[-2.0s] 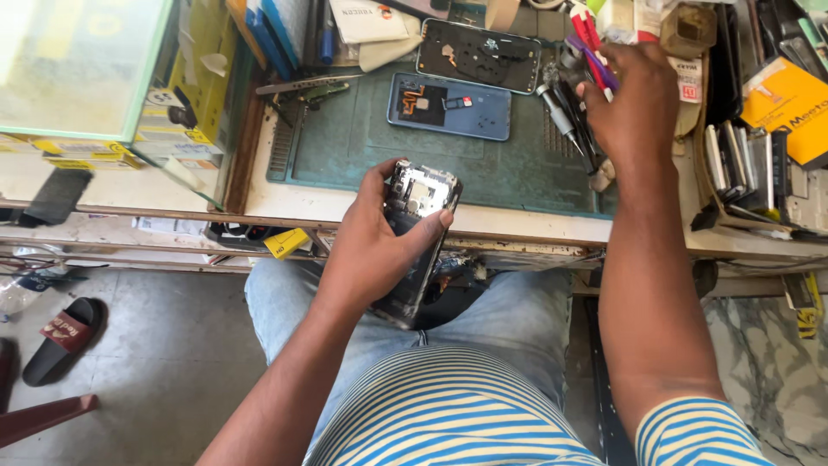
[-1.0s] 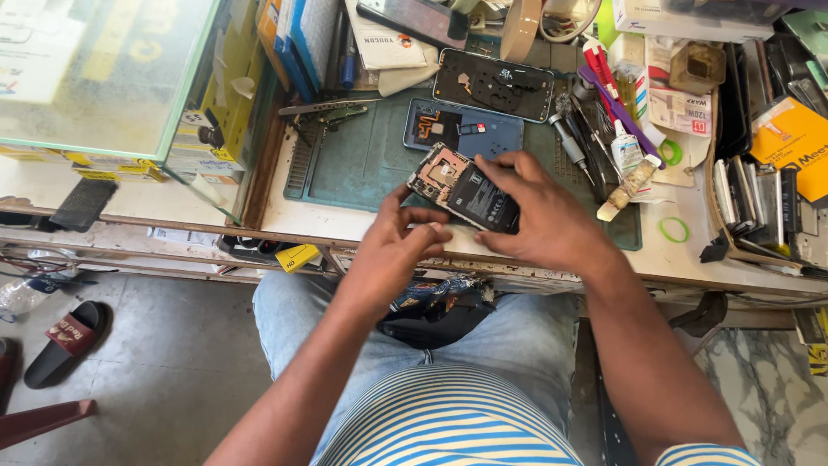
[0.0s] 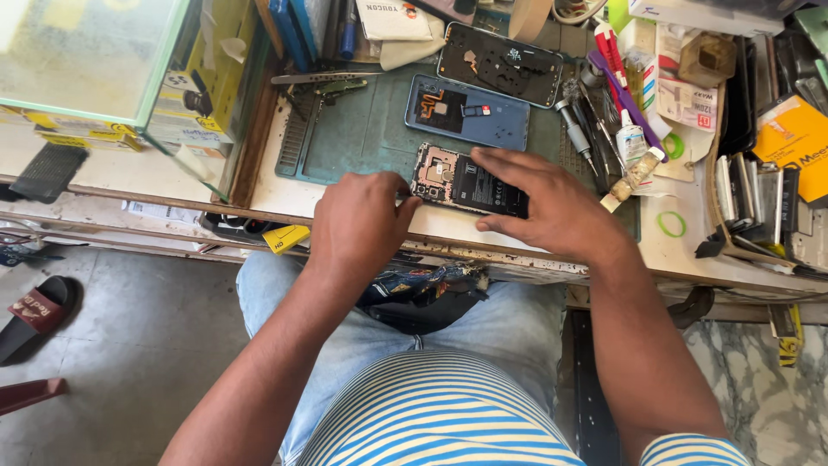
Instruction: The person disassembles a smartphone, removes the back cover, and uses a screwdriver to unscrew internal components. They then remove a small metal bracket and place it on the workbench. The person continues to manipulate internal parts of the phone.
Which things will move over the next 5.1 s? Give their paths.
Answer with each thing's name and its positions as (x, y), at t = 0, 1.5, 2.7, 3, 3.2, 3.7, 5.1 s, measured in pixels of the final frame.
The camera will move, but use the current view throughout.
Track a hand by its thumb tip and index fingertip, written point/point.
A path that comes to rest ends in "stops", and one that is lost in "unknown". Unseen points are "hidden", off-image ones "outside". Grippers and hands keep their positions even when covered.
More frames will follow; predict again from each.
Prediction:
metal motherboard cover bracket: (436, 172) (432, 176) (466, 88) (466, 89) (468, 85) (464, 84) (436, 104)
right hand: (479, 231)/(473, 155) (439, 210)/(442, 147) (477, 126)/(484, 82) (475, 125)/(485, 83) (474, 123)/(485, 83) (472, 124)/(483, 85) (464, 111)/(469, 82)

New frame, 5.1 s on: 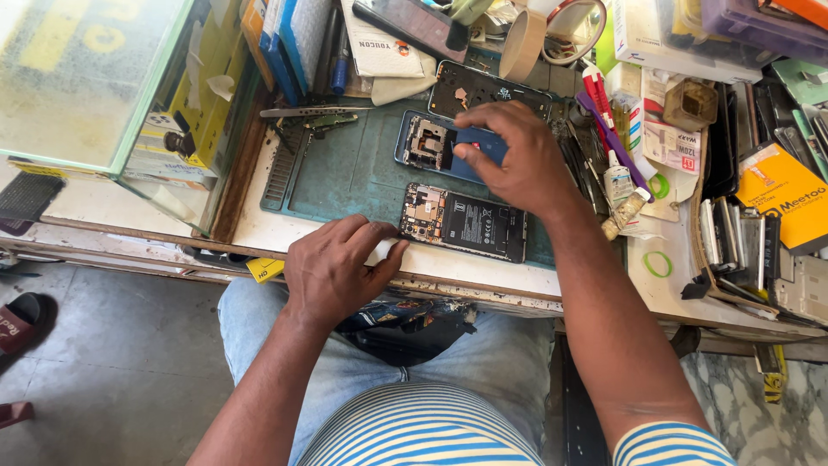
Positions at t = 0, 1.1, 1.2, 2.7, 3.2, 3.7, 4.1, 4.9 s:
right hand: (456, 150)/(462, 123) (476, 176)/(482, 170) (469, 183)/(476, 177) (434, 230)/(443, 220) (436, 224)/(444, 214) (454, 195)/(455, 192) (439, 204)/(448, 192) (438, 210)/(447, 198)

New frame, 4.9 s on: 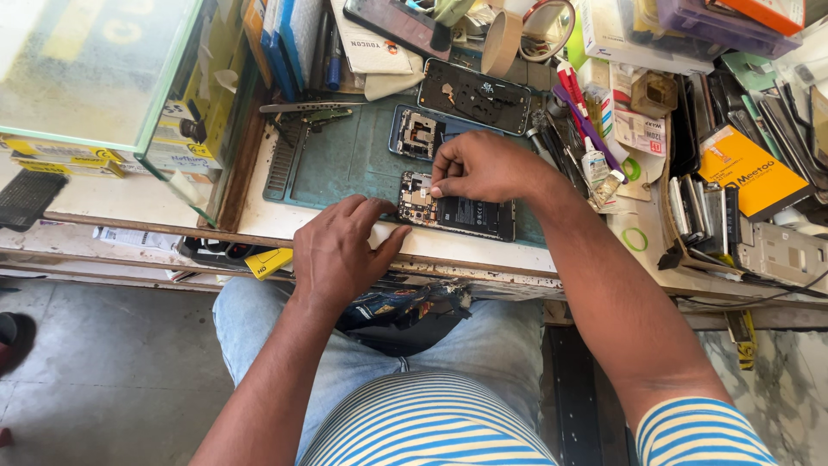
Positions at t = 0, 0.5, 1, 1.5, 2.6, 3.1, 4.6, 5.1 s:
right hand: (435, 197)/(442, 187) (435, 194)/(440, 186) (500, 178)/(497, 167) (464, 187)/(464, 180) (438, 192)/(444, 184) (444, 192)/(437, 180) (446, 194)/(443, 185) (442, 215)/(444, 203)

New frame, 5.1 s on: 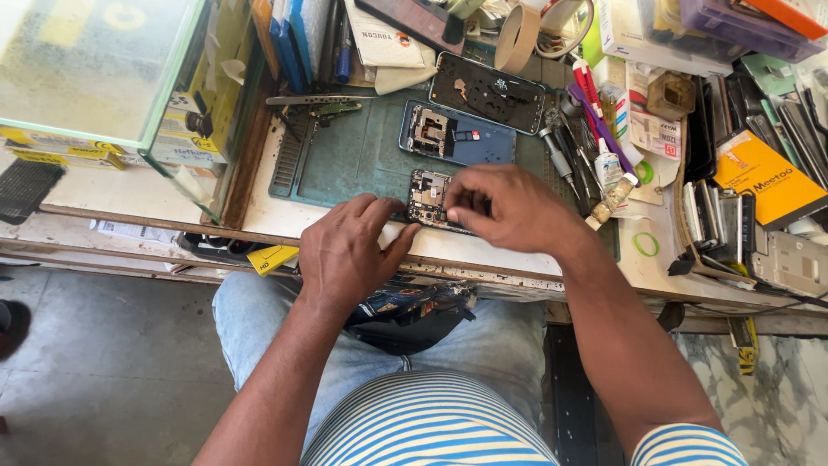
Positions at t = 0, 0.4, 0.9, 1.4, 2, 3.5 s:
opened smartphone with exposed battery: (461, 206) (461, 206) (467, 205) (466, 207) (466, 204) (412, 272)
left hand: (413, 225)/(394, 209) (414, 225)/(395, 210) (414, 226)/(395, 209) (420, 232)/(402, 200) (426, 229)/(395, 207) (430, 297)/(439, 289)
right hand: (451, 215)/(454, 202) (450, 215)/(452, 208) (499, 241)/(502, 191) (502, 254)/(504, 178) (503, 261)/(504, 178) (460, 304)/(470, 223)

